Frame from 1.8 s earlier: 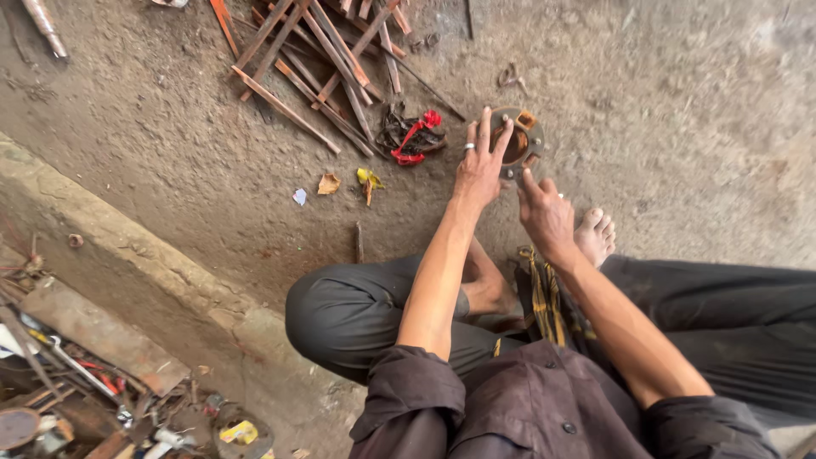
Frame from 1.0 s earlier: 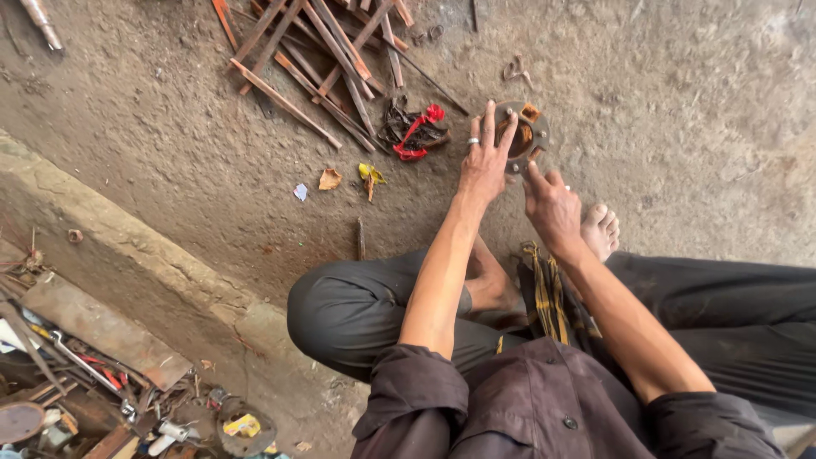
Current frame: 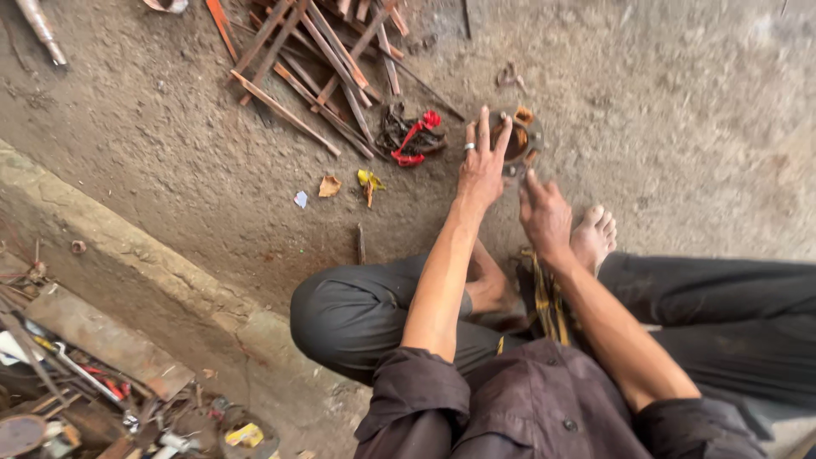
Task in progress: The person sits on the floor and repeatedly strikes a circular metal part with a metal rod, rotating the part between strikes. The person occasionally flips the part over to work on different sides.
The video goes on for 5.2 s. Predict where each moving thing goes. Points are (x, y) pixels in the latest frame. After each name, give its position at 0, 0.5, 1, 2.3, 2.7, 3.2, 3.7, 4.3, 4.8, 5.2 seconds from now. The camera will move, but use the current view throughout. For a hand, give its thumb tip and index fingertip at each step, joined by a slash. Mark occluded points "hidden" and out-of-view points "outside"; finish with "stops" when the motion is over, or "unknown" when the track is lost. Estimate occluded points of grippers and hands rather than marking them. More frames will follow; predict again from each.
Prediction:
long flat metal rod: (535, 201) (535, 200) (541, 192) (549, 193) (546, 184) (546, 181) (547, 173) (548, 183) stops
left hand: (492, 170)/(510, 113) (492, 173)/(508, 116) (502, 178)/(510, 113) (516, 180)/(488, 103) (515, 173)/(481, 106) (520, 173)/(480, 105) (519, 167)/(483, 102) (525, 169)/(480, 110) stops
right hand: (522, 188)/(529, 169) (521, 191)/(529, 168) (527, 179)/(533, 160) (533, 171)/(541, 152) (528, 166)/(537, 146) (531, 163)/(537, 147) (534, 154)/(543, 136) (533, 164)/(541, 145) (532, 165)/(541, 146) (534, 157)/(543, 138)

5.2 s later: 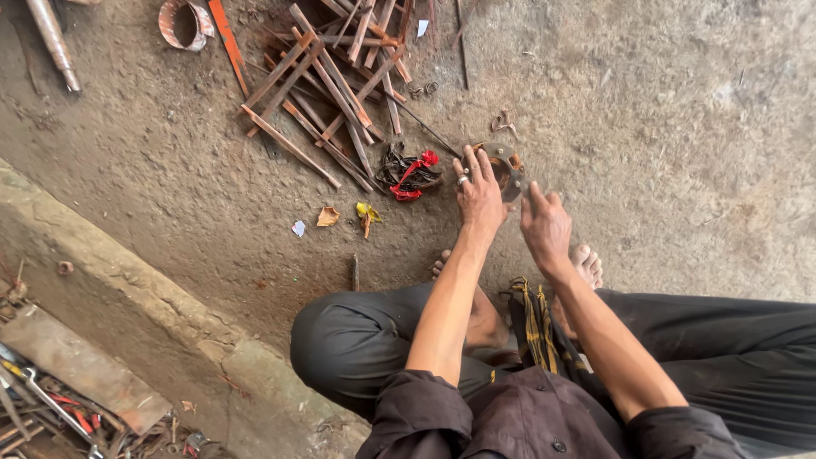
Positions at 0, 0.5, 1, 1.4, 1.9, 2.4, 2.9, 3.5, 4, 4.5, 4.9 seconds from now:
long flat metal rod: (541, 218) (542, 206) (540, 204) (547, 209) (545, 207) (546, 207) (545, 200) (594, 232) (565, 227) (588, 233) (562, 223)
left hand: (516, 209)/(475, 149) (508, 210)/(481, 147) (508, 212)/(486, 145) (501, 210)/(488, 144) (508, 214)/(493, 146) (506, 213)/(494, 146) (505, 213)/(496, 144) (506, 200)/(503, 133) (501, 186)/(449, 172) (509, 171)/(462, 181) (500, 178)/(450, 177)
right hand: (524, 196)/(532, 179) (526, 197)/(528, 176) (525, 196)/(524, 179) (525, 193)/(523, 173) (523, 190)/(521, 172) (523, 191)/(520, 173) (522, 183)/(523, 161) (565, 148)/(565, 138) (560, 147)/(556, 143) (564, 163)/(568, 144) (542, 194)/(547, 174)

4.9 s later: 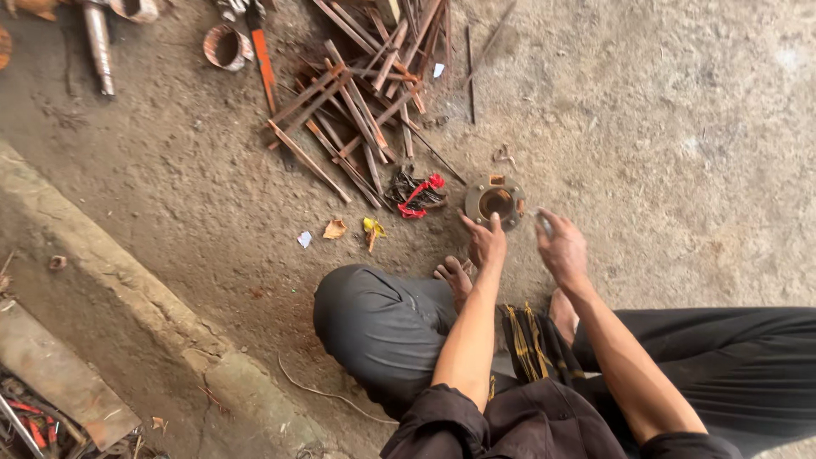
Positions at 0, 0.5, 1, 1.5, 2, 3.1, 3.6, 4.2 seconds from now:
round rusty metal flange with studs: (495, 204) (496, 206) (497, 206) (495, 204) (497, 206) (492, 217) (503, 224) (505, 225)
long flat metal rod: (553, 250) (536, 233) (535, 234) (527, 227) (533, 230) (538, 241) (511, 244) (507, 240)
left hand: (497, 206)/(451, 204) (491, 207)/(477, 224) (493, 208)/(491, 226) (494, 207)/(501, 232) (493, 207)/(499, 228) (476, 200)/(462, 206) (503, 233)/(466, 223) (504, 229)/(472, 222)
right hand: (536, 222)/(540, 205) (520, 211)/(522, 196) (520, 217)/(518, 199) (517, 217)/(512, 194) (519, 214)/(521, 195) (526, 224)/(532, 209) (493, 237)/(490, 219) (493, 236)/(487, 210)

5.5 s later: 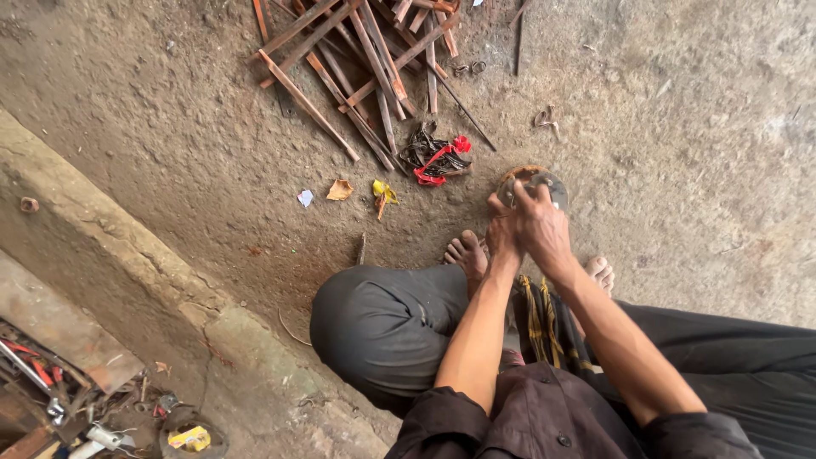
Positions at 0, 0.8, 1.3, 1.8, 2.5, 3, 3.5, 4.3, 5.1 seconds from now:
long flat metal rod: (534, 218) (594, 221) (577, 243) (571, 248) (565, 246) (567, 247) (566, 238) (562, 238) (570, 237)
left hand: (529, 195)/(496, 186) (537, 197)/(499, 161) (511, 189)/(510, 158) (519, 190)/(504, 145) (548, 219)/(505, 156) (552, 215)/(506, 156) (553, 217)/(508, 153) (550, 212)/(512, 151) (557, 217)/(512, 151)
right hand: (519, 203)/(517, 180) (577, 198)/(580, 182) (565, 223)/(570, 209) (561, 230)/(567, 212) (556, 228)/(561, 211) (557, 227)/(562, 209) (556, 220)/(561, 204) (552, 218)/(557, 200) (560, 222)/(565, 204)

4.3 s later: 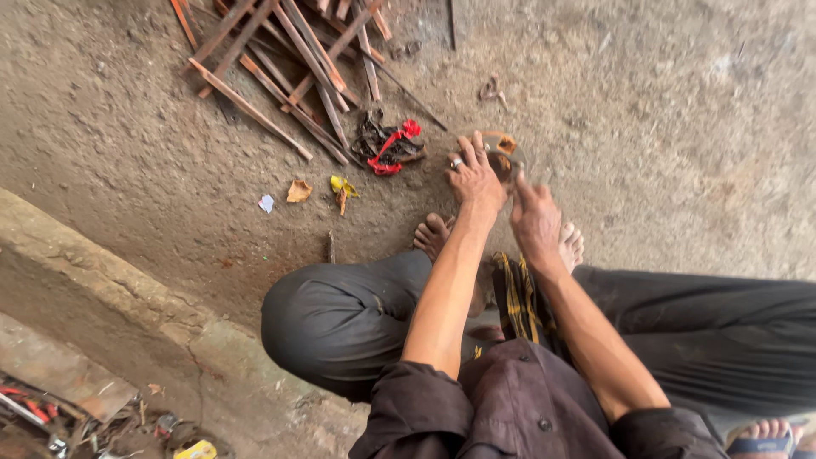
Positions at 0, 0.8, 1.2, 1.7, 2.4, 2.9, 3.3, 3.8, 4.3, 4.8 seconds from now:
long flat metal rod: (529, 208) (536, 205) (537, 209) (534, 215) (534, 214) (536, 211) (537, 212) (546, 263) hidden hidden
left hand: (516, 183)/(469, 127) (524, 188)/(470, 127) (522, 186)/(473, 123) (509, 199)/(478, 128) (509, 196)/(479, 127) (509, 197)/(481, 126) (506, 200)/(484, 127) (510, 175)/(465, 130) (488, 161)/(435, 173) (479, 172)/(482, 180)
right hand: (516, 189)/(519, 170) (524, 192)/(527, 173) (525, 188)/(528, 169) (526, 196)/(527, 180) (526, 196)/(528, 176) (527, 194)/(528, 176) (527, 197)/(527, 178) (542, 187)/(549, 174) (483, 158)/(518, 141) (500, 169)/(511, 172)

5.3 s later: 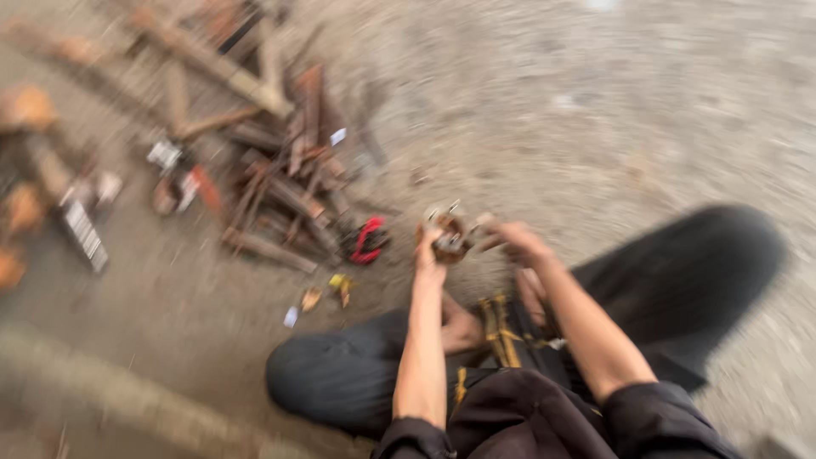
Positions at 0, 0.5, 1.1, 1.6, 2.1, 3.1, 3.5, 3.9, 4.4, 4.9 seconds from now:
round rusty metal flange with studs: (447, 237) (432, 155) (437, 158) (425, 195) (440, 238) (436, 241) (439, 241) stops
long flat metal rod: hidden (541, 229) (551, 238) (545, 170) (534, 198) (501, 266) (494, 266) (495, 255) stops
left hand: (439, 225)/(437, 210) (462, 175)/(446, 131) (473, 164)/(452, 126) (382, 193)/(404, 174) (406, 217)/(421, 212) (473, 252)/(410, 221) (476, 251)/(412, 222) stops
right hand: (481, 220)/(474, 233) (519, 207)/(517, 215) (525, 202)/(525, 209) (508, 124)/(502, 126) (477, 174)/(482, 181) (482, 255)/(478, 238) (481, 260)/(474, 242) (480, 249)/(474, 235) stops

